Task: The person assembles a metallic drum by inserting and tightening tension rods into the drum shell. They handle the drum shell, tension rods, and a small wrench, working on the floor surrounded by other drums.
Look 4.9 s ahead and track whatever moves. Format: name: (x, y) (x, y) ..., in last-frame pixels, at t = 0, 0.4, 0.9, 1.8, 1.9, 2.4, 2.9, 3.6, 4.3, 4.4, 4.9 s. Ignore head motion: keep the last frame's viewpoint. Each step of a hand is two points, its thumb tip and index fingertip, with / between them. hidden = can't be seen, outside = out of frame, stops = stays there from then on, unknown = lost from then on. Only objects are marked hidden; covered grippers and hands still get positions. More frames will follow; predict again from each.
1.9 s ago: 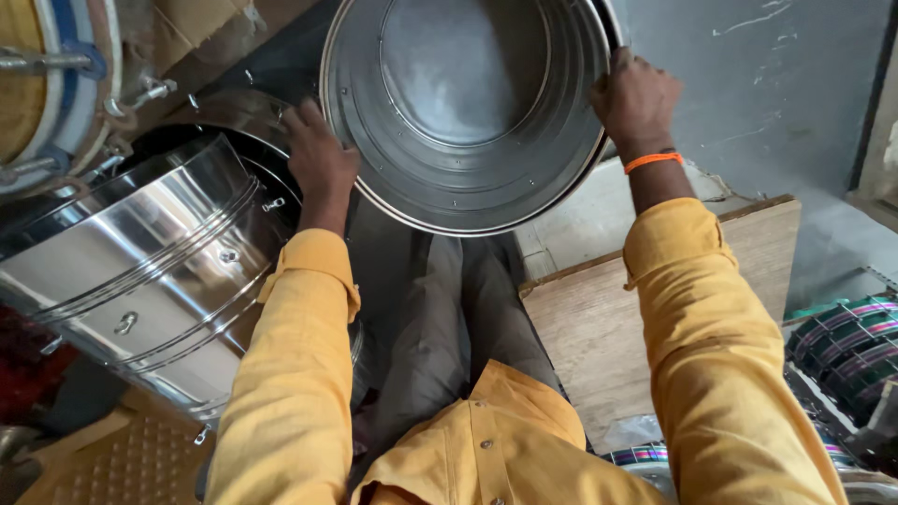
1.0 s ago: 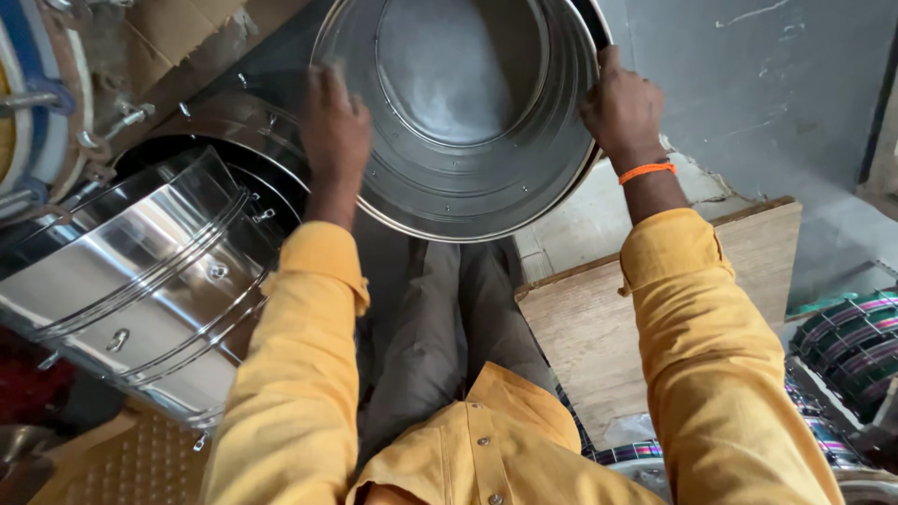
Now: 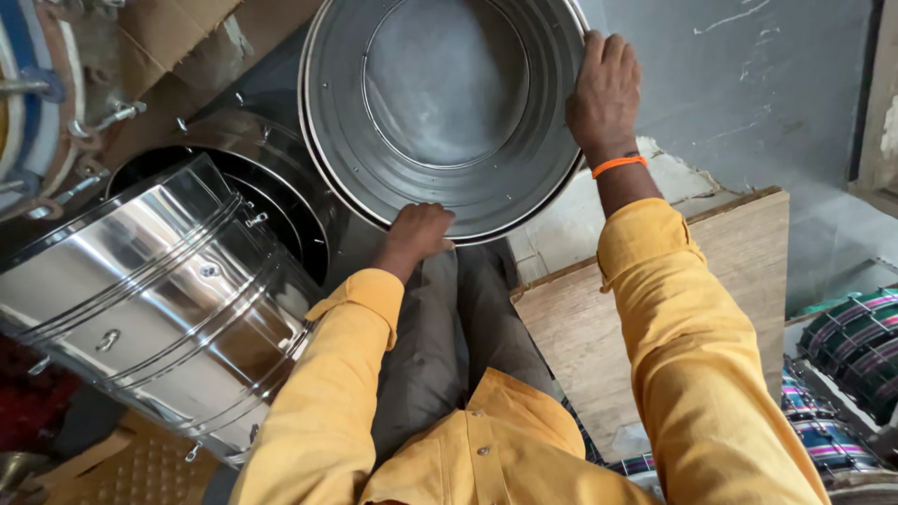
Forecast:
shiny steel drum shell: (446, 95) (451, 83) (446, 104) (438, 122) (450, 134) (626, 227) (678, 360) (675, 321) (679, 353) (700, 364) (654, 296)
left hand: (449, 245)/(445, 223) (450, 239)/(445, 224) (451, 250)/(455, 247) (430, 286)/(442, 281) (428, 299)/(435, 297) (535, 376)/(537, 366) (631, 452)/(638, 455) (633, 497)/(642, 464) outside outside/(653, 495) (464, 401)/(458, 390)
right hand: (591, 86)/(592, 36) (588, 84)/(599, 48) (583, 76)/(596, 20) (618, 86)/(623, 42) (659, 116)/(664, 71) outside outside outside outside outside (505, 501)/(513, 483)

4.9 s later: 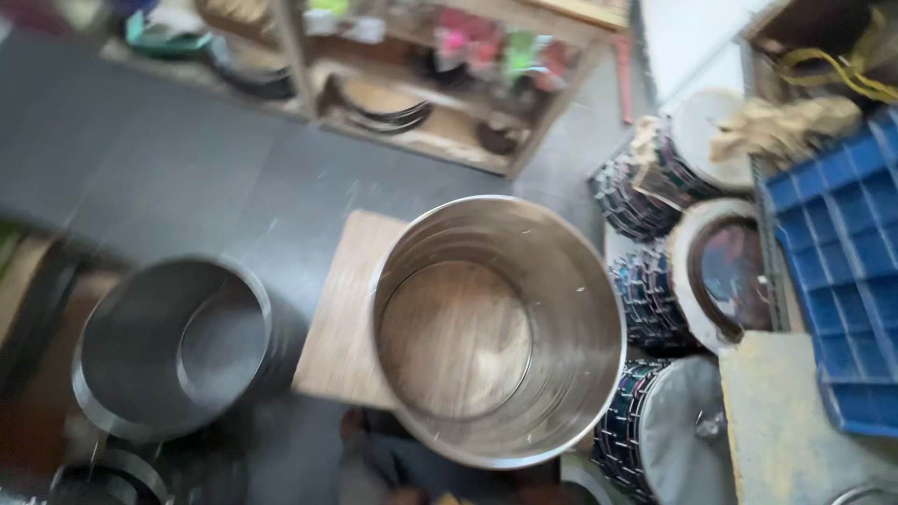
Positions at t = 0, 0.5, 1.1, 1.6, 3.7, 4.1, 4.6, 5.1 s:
shiny steel drum shell: (491, 331) (491, 331) (491, 331) (491, 331) (518, 301) (513, 267) (479, 230) (478, 246)
left hand: (408, 444)/(398, 440) (482, 367)/(474, 360) (508, 337)/(502, 328) (492, 342)/(489, 330) (534, 306)/(523, 294) (509, 340)/(485, 340) (499, 323)/(486, 326) (498, 337)/(503, 322)
right hand: (507, 481)/(506, 460) (508, 456)/(507, 439) (501, 413)/(499, 406) (467, 360)/(466, 357) (484, 385)/(481, 372) (493, 326)/(473, 307) (508, 300)/(510, 276) (508, 316)/(519, 294)

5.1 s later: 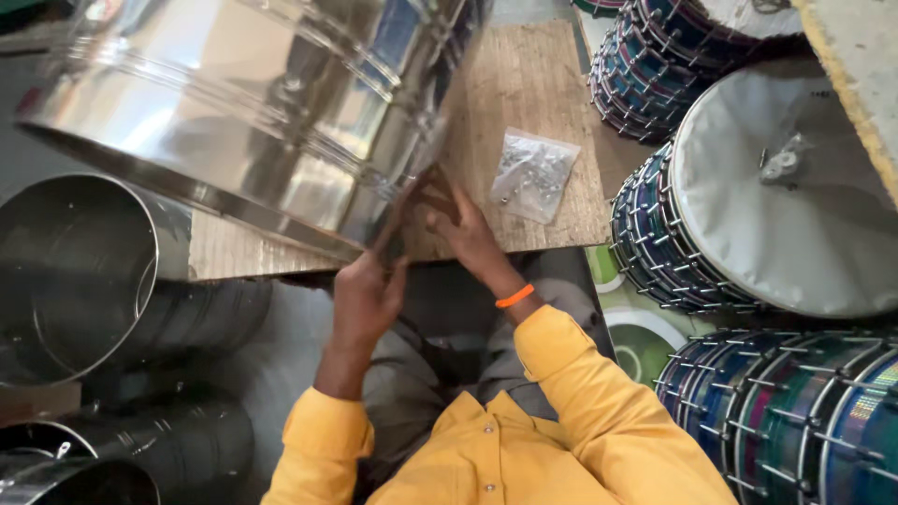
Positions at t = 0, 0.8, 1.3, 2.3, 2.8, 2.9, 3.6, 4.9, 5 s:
shiny steel drum shell: (267, 105) (223, 91) (246, 93) (283, 156) (274, 160) (268, 156) (228, 127) (220, 123) (219, 125)
left hand: (396, 252)/(387, 219) (413, 256)/(384, 280) (403, 288)/(385, 263) (415, 282)/(398, 268) stops
right hand: (427, 213)/(434, 169) (468, 211)/(461, 193) (534, 197)/(523, 177) (514, 182)/(523, 162) (511, 171)/(526, 117) (510, 166)/(518, 132) (497, 142)/(506, 148) (492, 157)/(485, 149) (487, 155)/(484, 150)

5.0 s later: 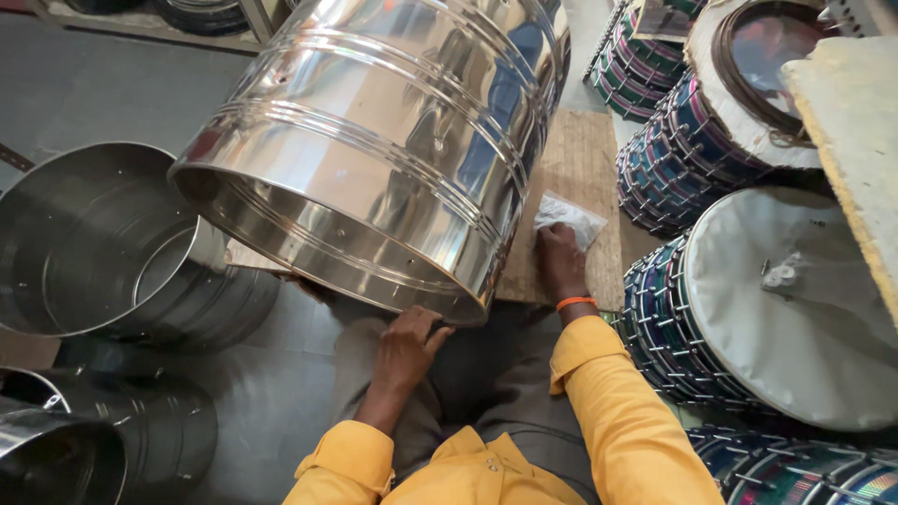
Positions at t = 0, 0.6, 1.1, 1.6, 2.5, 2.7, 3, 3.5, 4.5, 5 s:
shiny steel drum shell: (382, 151) (392, 147) (398, 226) (416, 189) (416, 189) (416, 189) (416, 189) (416, 189) (387, 194) (498, 197)
small metal lug bolt: hidden hidden hidden (585, 260) (520, 326) (517, 331) (525, 320) (523, 327) (515, 296) (510, 292)
small metal lug bolt: hidden (541, 251) (548, 262) (554, 274) stops
left hand: (449, 330)/(437, 317) (448, 327)/(435, 313) (453, 340)/(443, 327) (455, 339)/(445, 320) (511, 346)/(509, 329) (507, 345)/(508, 330) (508, 337)/(507, 321) (499, 334)/(502, 320) (450, 287)/(452, 289) (474, 308)/(473, 307)
right hand: (541, 245)/(540, 240) (552, 254)/(546, 246) (551, 264)/(551, 260) (589, 265)/(590, 256) (531, 334)/(534, 318) (527, 320)/(520, 315) (531, 328)/(534, 311) (524, 333)/(526, 315) (523, 298)/(518, 279) (527, 294)/(521, 282)

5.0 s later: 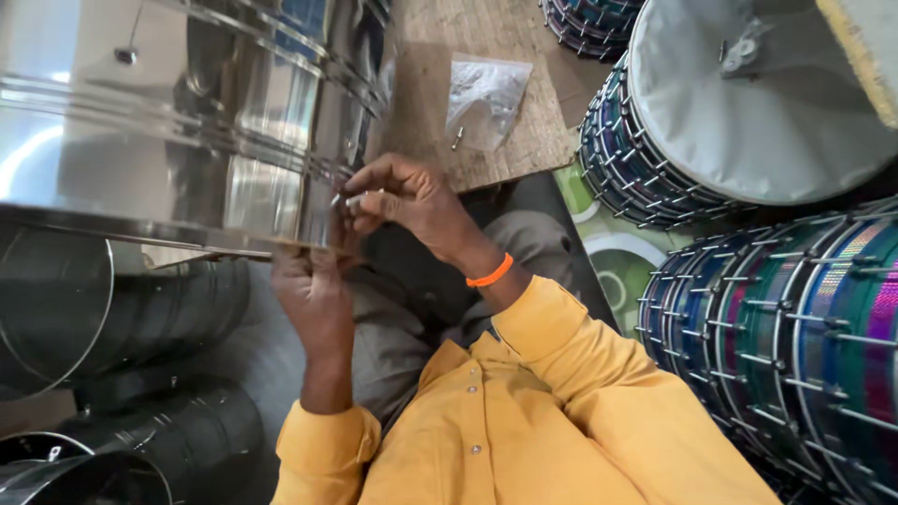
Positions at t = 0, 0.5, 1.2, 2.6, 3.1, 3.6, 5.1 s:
shiny steel drum shell: (189, 112) (194, 136) (150, 134) (61, 121) (69, 129) (87, 134) (137, 189)
small metal lug bolt: (351, 202) (396, 157) (375, 165) (370, 180) (369, 180) (369, 179) (370, 189)
left hand: (322, 238)/(325, 235) (343, 237)/(322, 226) (369, 195)/(366, 166) (352, 181)/(360, 168) (358, 178)/(359, 165) (362, 174)/(366, 160) (370, 196)/(376, 178)
right hand: (369, 196)/(359, 186) (413, 163)/(409, 147) (390, 176)/(389, 158) (383, 178)/(377, 172) (381, 181)/(374, 174) (382, 180)/(378, 172) (376, 189)/(397, 196)

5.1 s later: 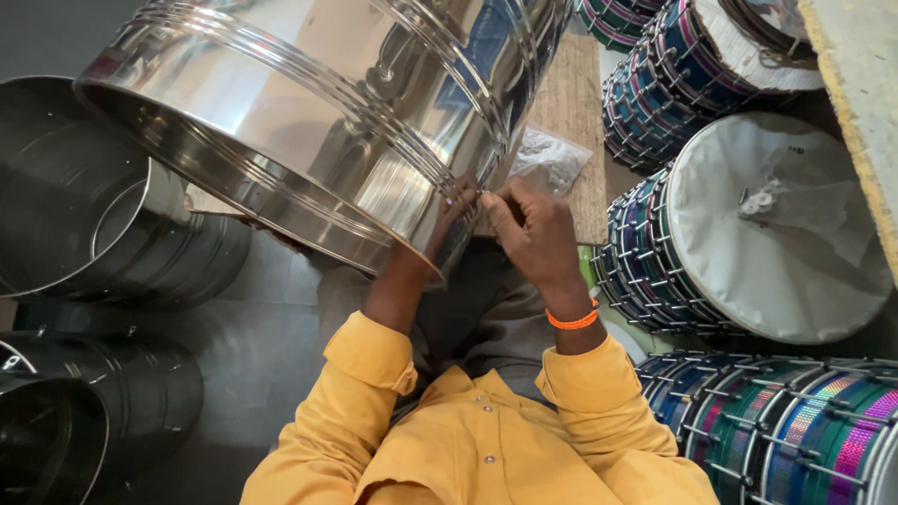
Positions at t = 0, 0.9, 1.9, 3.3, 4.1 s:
shiny steel drum shell: (330, 119) (334, 116) (336, 131) stops
small metal lug bolt: (481, 195) (487, 192) (491, 199) (493, 199) (501, 203)
left hand: (460, 206)/(470, 193) (479, 192)/(476, 198) (486, 202)/(477, 208) (485, 198)/(486, 192) (489, 209)/(492, 200)
right hand: (488, 197)/(499, 210) (493, 195)/(504, 203) (494, 202)/(505, 210) (498, 203)/(505, 224) (501, 209)/(510, 192)

